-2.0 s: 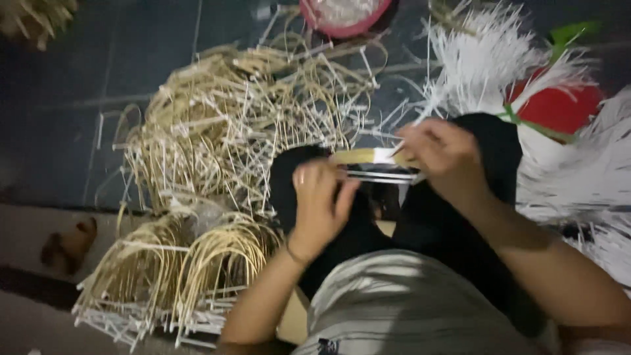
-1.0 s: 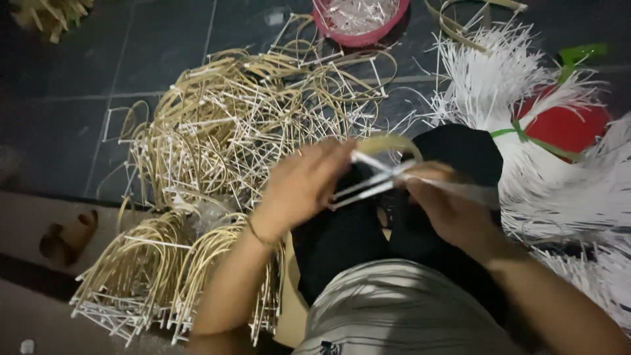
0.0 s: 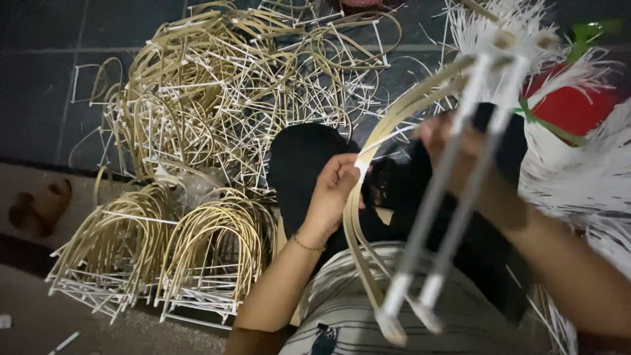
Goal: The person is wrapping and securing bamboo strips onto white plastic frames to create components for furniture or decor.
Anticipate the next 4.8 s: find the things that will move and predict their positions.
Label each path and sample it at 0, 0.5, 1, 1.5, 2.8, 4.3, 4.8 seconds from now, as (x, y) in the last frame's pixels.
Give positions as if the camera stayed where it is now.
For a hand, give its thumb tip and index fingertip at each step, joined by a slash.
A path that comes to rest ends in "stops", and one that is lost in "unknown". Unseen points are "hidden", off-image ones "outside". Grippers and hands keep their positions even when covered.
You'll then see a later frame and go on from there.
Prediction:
arched bamboo frame with white crossbars: (380, 158) (378, 154) (379, 159) (397, 146) (380, 153) (396, 153) (401, 148)
white binding strip: (392, 136) (377, 176) (372, 178) (375, 167) (425, 144) (385, 170) (386, 168)
left hand: (358, 171)/(360, 160) (368, 175)/(367, 161) (367, 175)/(367, 167) (371, 174)/(372, 168) (378, 178)/(381, 171) (382, 173)/(382, 165) (381, 174)/(381, 165)
right hand: (419, 149)/(415, 140) (380, 186)/(377, 179) (380, 190)/(377, 185) (394, 183)/(384, 164) (449, 142)/(452, 143) (388, 185)/(387, 182) (391, 177)/(386, 175)

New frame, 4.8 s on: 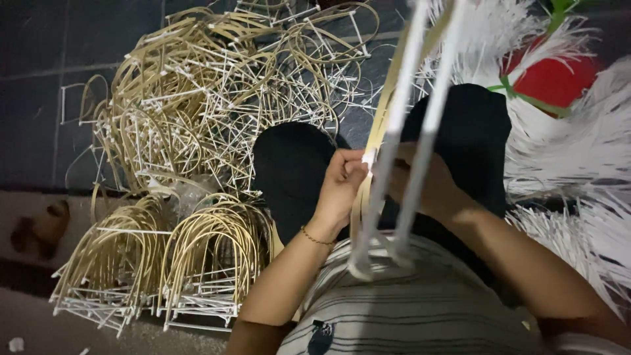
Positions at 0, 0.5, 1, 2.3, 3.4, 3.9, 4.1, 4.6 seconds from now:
arched bamboo frame with white crossbars: (383, 138) (375, 135) (386, 157) (425, 169) (334, 119) (349, 138) (361, 157) (362, 163)
white binding strip: (370, 160) (375, 157) (406, 158) (465, 168) hidden hidden hidden hidden
white binding strip: hidden hidden hidden hidden hidden (519, 115) (440, 100) (413, 102)
left hand: (367, 166)/(366, 157) (367, 166)/(369, 158) (386, 181)/(391, 175) (424, 192)/(425, 167) (293, 149)/(284, 145) (309, 144)/(310, 132) (314, 150)/(315, 150) (322, 161)/(319, 173)
right hand: (375, 168)/(370, 166) (392, 161)/(392, 155) (418, 151)/(423, 155) (476, 268)/(489, 241) (508, 214)/(515, 213) (524, 138)/(517, 125) (435, 122)/(421, 110) (397, 116)/(391, 108)

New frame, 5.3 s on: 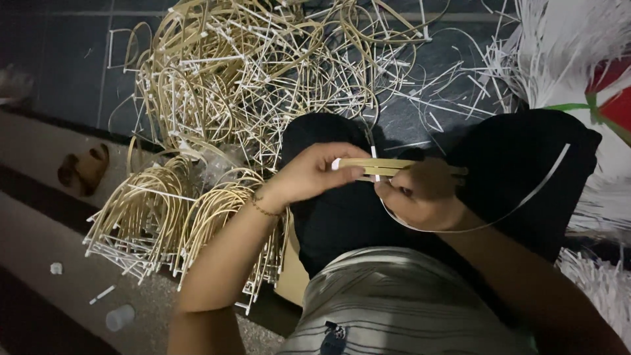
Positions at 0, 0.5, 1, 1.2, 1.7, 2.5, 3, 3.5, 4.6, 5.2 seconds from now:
arched bamboo frame with white crossbars: (386, 168) (386, 168) (373, 170) (397, 174) (382, 167) (394, 172) (390, 169) (390, 173) (378, 139) (357, 130)
white binding strip: (483, 226) (487, 220) (463, 193) (375, 131) (393, 178) (371, 131) (380, 213) (346, 105) (435, 142) (406, 143)
left hand: (359, 171)/(370, 164) (363, 179)/(371, 154) (365, 175)/(375, 159) (368, 186)/(376, 165) (371, 176)/(375, 161) (373, 185)/(379, 163) (366, 181)/(369, 167) (369, 186)/(377, 166) (333, 139)/(344, 129) (347, 147)/(364, 148)
right hand: (376, 191)/(380, 188) (376, 190)/(376, 184) (379, 175)/(385, 165) (370, 138)/(383, 150) (386, 181)/(388, 178) (372, 146)/(381, 160) (374, 208)/(372, 202) (372, 147)/(380, 159) (457, 122)/(446, 106) (427, 155)/(414, 162)

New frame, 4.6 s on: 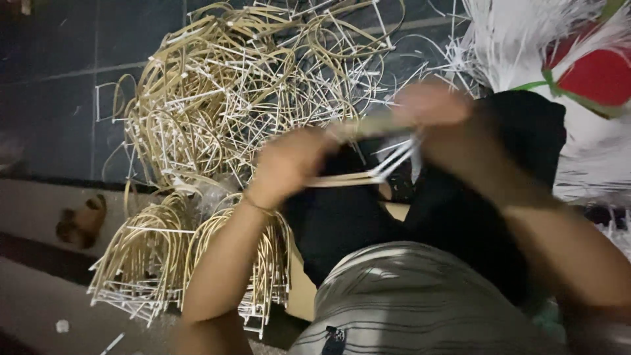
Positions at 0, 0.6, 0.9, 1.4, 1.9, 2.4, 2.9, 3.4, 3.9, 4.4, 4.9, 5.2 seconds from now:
arched bamboo frame with white crossbars: (360, 143) (341, 137) (364, 140) (360, 141) (348, 139) (354, 139) (368, 144) (390, 152) (305, 107) (327, 121) (367, 131) (397, 125)
white binding strip: (414, 138) (389, 143) (370, 149) hidden hidden hidden hidden (364, 144) (333, 177) (346, 171) (392, 180) (434, 188)
left hand: (317, 148)/(326, 137) (333, 153)/(350, 153) (347, 163)/(359, 159) (342, 157)/(360, 164) (349, 157)/(363, 154) (345, 152)/(361, 162) (341, 149)/(364, 161) (351, 155)/(385, 161) (322, 138)/(340, 132) (350, 149)/(360, 136) (360, 142)/(374, 140) (401, 141)/(407, 141)
right hand: (431, 117)/(419, 102) (409, 151)/(400, 160) (375, 138)/(383, 137) (357, 148)/(356, 143) (364, 145)/(365, 142) (364, 145)/(365, 136) (362, 159)/(366, 152) (370, 197)/(364, 185) (373, 195)/(370, 186) (361, 180)/(351, 183) (417, 208)/(408, 210) (541, 272)/(559, 257)

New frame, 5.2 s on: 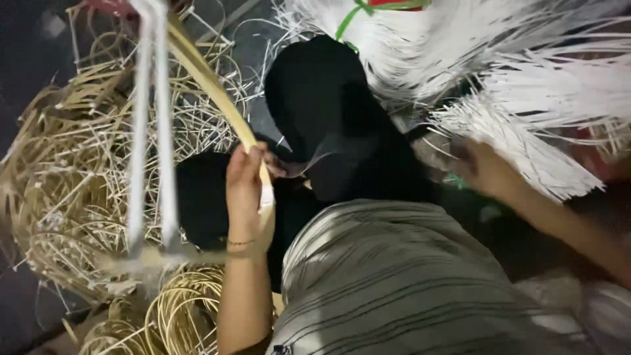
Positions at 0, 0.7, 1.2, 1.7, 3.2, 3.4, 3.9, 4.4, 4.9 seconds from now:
arched bamboo frame with white crossbars: (242, 138) (241, 171) (246, 175) (204, 162) (231, 161) (243, 182) (233, 193) (231, 183) (226, 206)
white binding strip: (311, 166) (328, 194) (350, 188) hidden hidden hidden hidden hidden hidden
white binding strip: hidden hidden hidden hidden (316, 84) (219, 102) (215, 155) (237, 120) (310, 216)
left hand: (254, 149)/(261, 144) (254, 158)/(247, 150) (262, 158)/(254, 155) (261, 162)/(245, 149) (212, 191)/(212, 179) (219, 203)/(225, 201) (216, 208)/(220, 215) (225, 201)/(228, 194) (229, 227)/(216, 210)
right hand: (445, 166)/(451, 145) (460, 183)/(458, 168) (428, 176)/(407, 157) (424, 158)/(430, 148) (331, 112)/(328, 88) (267, 145)/(255, 127) (240, 184)/(234, 174) (220, 141)/(220, 146) (239, 221)/(245, 213)

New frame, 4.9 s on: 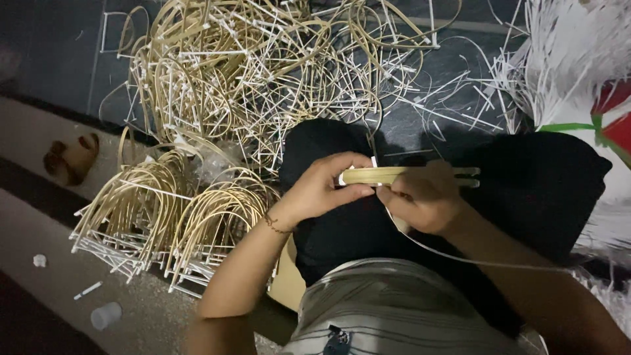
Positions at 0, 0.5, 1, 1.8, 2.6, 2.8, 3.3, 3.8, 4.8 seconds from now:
arched bamboo frame with white crossbars: (383, 177) (374, 174) (392, 178) (396, 171) (387, 178) (396, 173) (394, 181) (390, 170) (396, 179)
white binding strip: (454, 256) (449, 217) (379, 126) (426, 246) (376, 177) (395, 208) (385, 102) (379, 172) (375, 128)
left hand: (370, 195)/(371, 171) (370, 183)/(376, 163) (376, 188)/(381, 168) (374, 181)/(378, 169) (374, 188)/(378, 171) (374, 183)/(375, 171) (375, 194)/(377, 177) (374, 181)/(378, 166) (378, 190)/(388, 165)
right hand: (379, 197)/(393, 198) (385, 190)/(389, 185) (388, 169)/(392, 176) (382, 210)/(384, 200) (395, 165)/(406, 171) (383, 209)/(381, 207) (379, 144)/(388, 157) (402, 176)/(403, 183) (375, 154)/(387, 158)

